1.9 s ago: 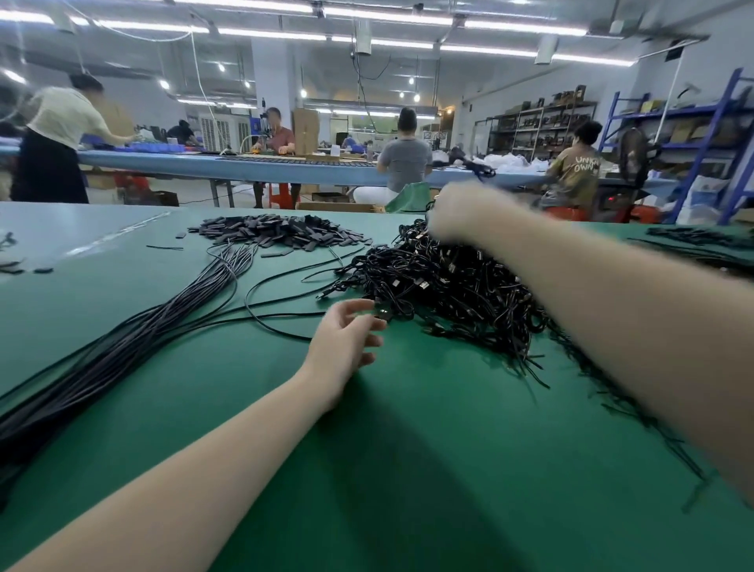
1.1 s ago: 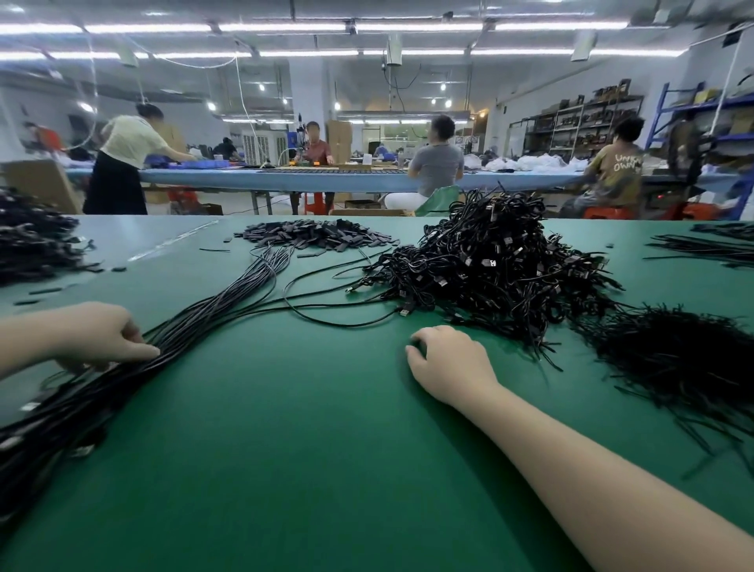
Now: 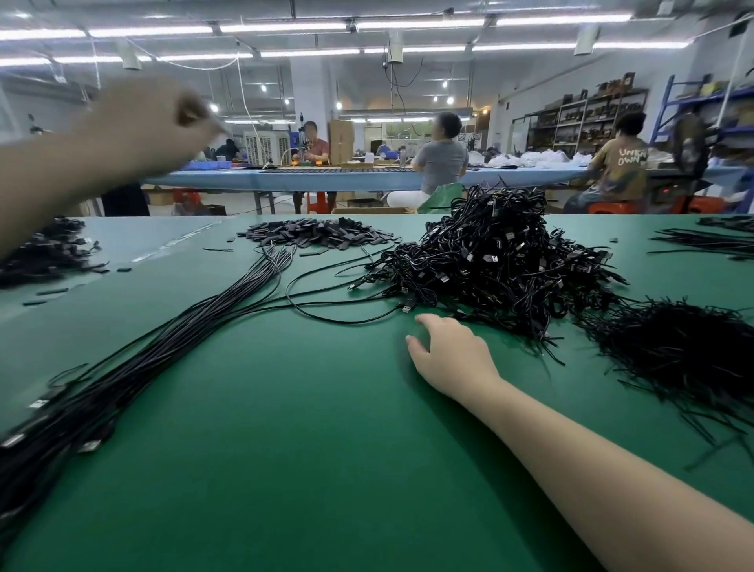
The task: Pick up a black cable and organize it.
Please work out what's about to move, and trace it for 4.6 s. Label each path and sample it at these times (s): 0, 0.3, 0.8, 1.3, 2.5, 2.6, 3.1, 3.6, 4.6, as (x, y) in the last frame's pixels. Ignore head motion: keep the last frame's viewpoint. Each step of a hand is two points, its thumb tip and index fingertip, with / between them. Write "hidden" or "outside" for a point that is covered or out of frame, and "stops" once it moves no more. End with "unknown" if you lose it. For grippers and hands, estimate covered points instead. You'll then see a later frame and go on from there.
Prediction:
black USB cable: (198, 116) (402, 284) (465, 234) (375, 293) (385, 239) (399, 260) (400, 226) (431, 267) (447, 280)
left hand: (224, 100)/(212, 108) (452, 241)/(447, 253) (410, 220)/(418, 219) (415, 213)/(407, 238) (400, 175)/(417, 211) (427, 241)/(433, 283) (406, 170)/(407, 179) (432, 222)/(446, 238) (448, 274)/(468, 288)
right hand: (410, 331)/(416, 310) (436, 263)/(433, 235) (499, 234)/(486, 264) (427, 284)/(444, 316) (433, 275)/(440, 305) (450, 239)/(457, 272) (431, 255)/(413, 268) (437, 256)/(430, 264) (441, 299)/(444, 315)

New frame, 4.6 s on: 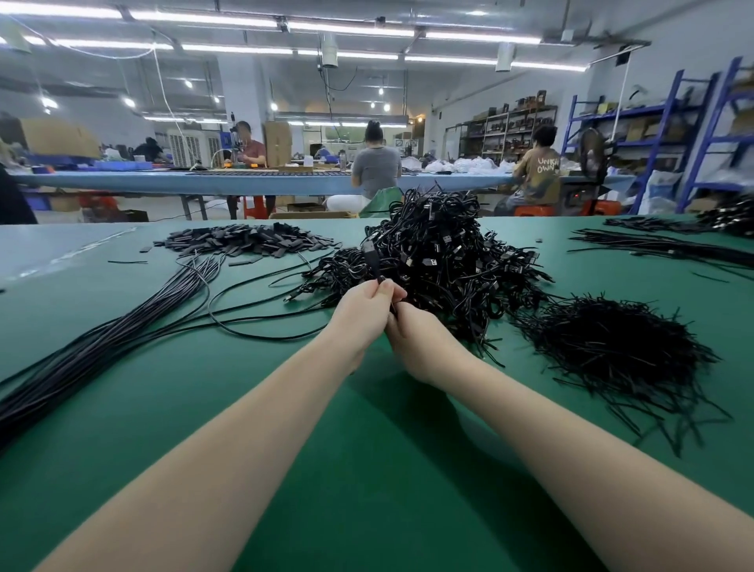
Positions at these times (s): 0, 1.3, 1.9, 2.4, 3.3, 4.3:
black USB cable: (386, 289) (375, 319) (373, 317) (371, 325) (357, 303) (359, 308)
black twist tie: hidden hidden (438, 279) (361, 327) (362, 314) (365, 318)
left hand: (387, 283)/(408, 297) (370, 329)/(353, 352) (365, 323)/(368, 349) (368, 340)/(371, 333) (354, 307)/(360, 322) (360, 310)/(359, 331)
right hand: (381, 309)/(386, 326) (549, 328)/(557, 318) (445, 287)/(437, 280) (368, 325)/(361, 323) (365, 314)/(370, 318) (366, 319)/(368, 324)

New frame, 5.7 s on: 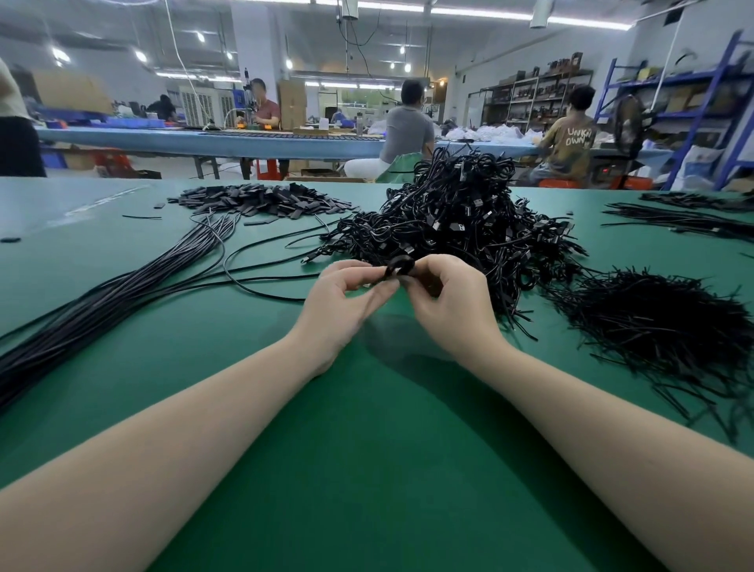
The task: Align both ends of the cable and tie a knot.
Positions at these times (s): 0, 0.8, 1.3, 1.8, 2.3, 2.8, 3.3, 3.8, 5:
black USB cable: (398, 267) (387, 290) (389, 273) (364, 281) (384, 288) (406, 290) (388, 221) hidden hidden
black twist tie: (398, 276) (390, 273) (399, 268) (392, 268) (385, 267) (404, 263) (390, 216) hidden hidden
left hand: (394, 280)/(396, 269) (387, 303)/(387, 265) (388, 278)/(388, 262) (372, 265)/(380, 300) (371, 266)/(366, 313) (392, 277)/(411, 302) (339, 264)/(353, 268) (333, 259)/(339, 248) (18, 372)/outside
right hand: (407, 275)/(399, 275) (408, 276)/(398, 269) (411, 274)/(398, 266) (400, 271)/(386, 263) (400, 274)/(391, 266) (417, 266)/(408, 258) (416, 227)/(402, 214) (385, 226)/(400, 204) (379, 314)/(383, 314)

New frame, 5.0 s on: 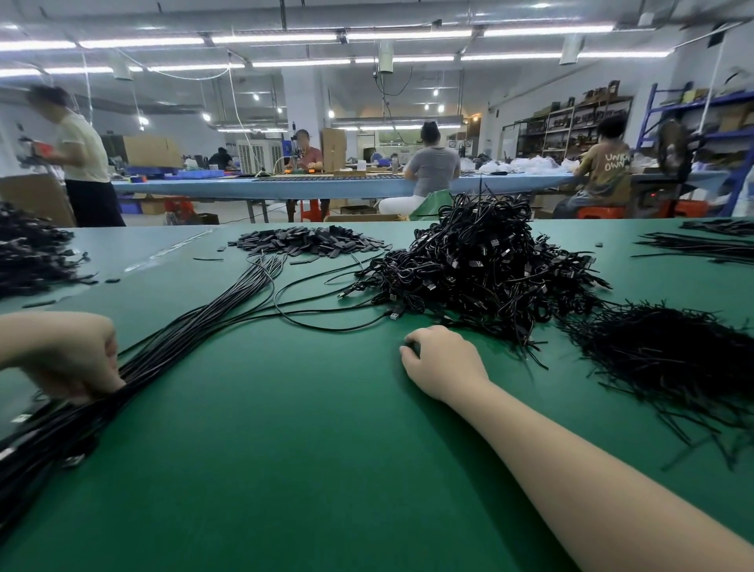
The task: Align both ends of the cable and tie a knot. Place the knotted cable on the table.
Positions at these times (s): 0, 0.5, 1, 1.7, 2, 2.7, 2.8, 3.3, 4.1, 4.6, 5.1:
black USB cable: hidden hidden (282, 307) (426, 321) (389, 310) (363, 230) (380, 270) (384, 251) (408, 271) (419, 278) (429, 285)
right hand: (403, 342)/(408, 342) (403, 340)/(407, 340) (393, 295)/(408, 252) (441, 277)/(433, 298) (403, 312)/(398, 334) (402, 292)/(411, 325) (418, 257)/(431, 287) (422, 288)/(428, 317) (419, 252)/(416, 272) (421, 264)/(413, 284) (426, 301)/(435, 308)

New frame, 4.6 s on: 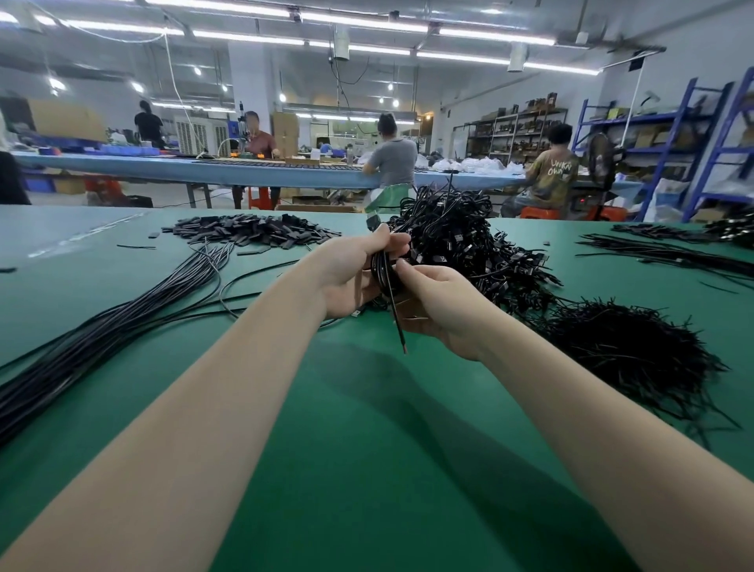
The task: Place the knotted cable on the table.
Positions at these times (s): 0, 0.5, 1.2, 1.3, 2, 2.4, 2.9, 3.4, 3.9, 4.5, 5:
black USB cable: (386, 275) (395, 282) (415, 317) (418, 326) (371, 308) (372, 306) (379, 313) (385, 320) (422, 324) (375, 297) (379, 297)
black twist tie: hidden hidden hidden hidden hidden hidden (392, 340) (385, 331) (418, 319) (374, 315) (381, 311)
left hand: (390, 229)/(410, 244) (401, 258)/(422, 276) (388, 328)/(379, 332) (387, 341)/(380, 349) (380, 317)/(363, 344) (376, 314)/(365, 338) (386, 326)/(367, 341) (390, 328)/(371, 343) (418, 337)/(403, 348) (367, 301)/(369, 306) (373, 304)/(374, 309)
right hand: (389, 260)/(380, 281) (392, 299)/(400, 306) (414, 319)/(432, 333) (422, 330)/(443, 339) (593, 315)/(615, 307) (609, 294)/(621, 301) (387, 320)/(385, 323) (386, 308)/(384, 312) (415, 318)/(419, 317) (370, 318)/(373, 322) (381, 314)/(383, 321)

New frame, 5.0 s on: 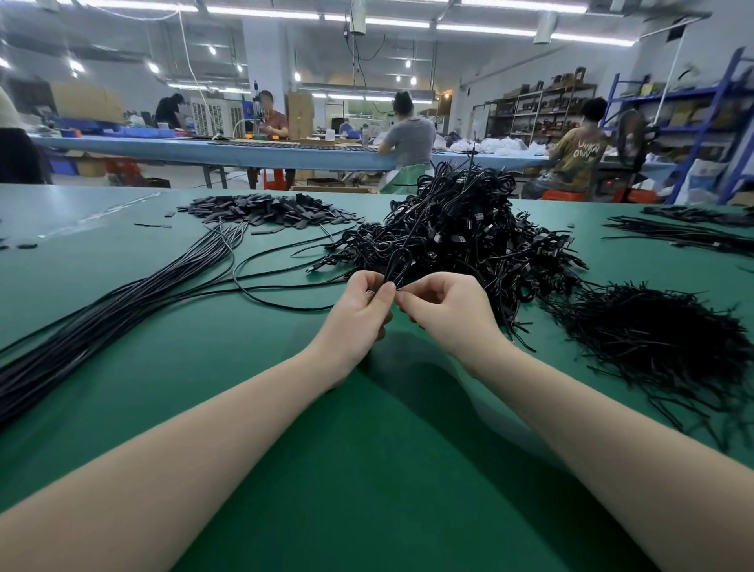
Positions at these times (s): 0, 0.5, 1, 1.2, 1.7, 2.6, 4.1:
black USB cable: (395, 276) (388, 299) (396, 296) (390, 280) (387, 275) (388, 281) (401, 290)
left hand: (389, 283)/(389, 288) (400, 279)/(405, 313) (397, 293)/(405, 287) (390, 288)/(399, 282) (391, 278)/(392, 263) (391, 282)/(392, 262) (399, 276)/(383, 265)
right hand: (396, 294)/(398, 300) (424, 287)/(423, 295) (400, 291)/(399, 293) (396, 293)/(395, 291) (395, 293)/(400, 286) (397, 287)/(399, 289) (429, 284)/(423, 288)

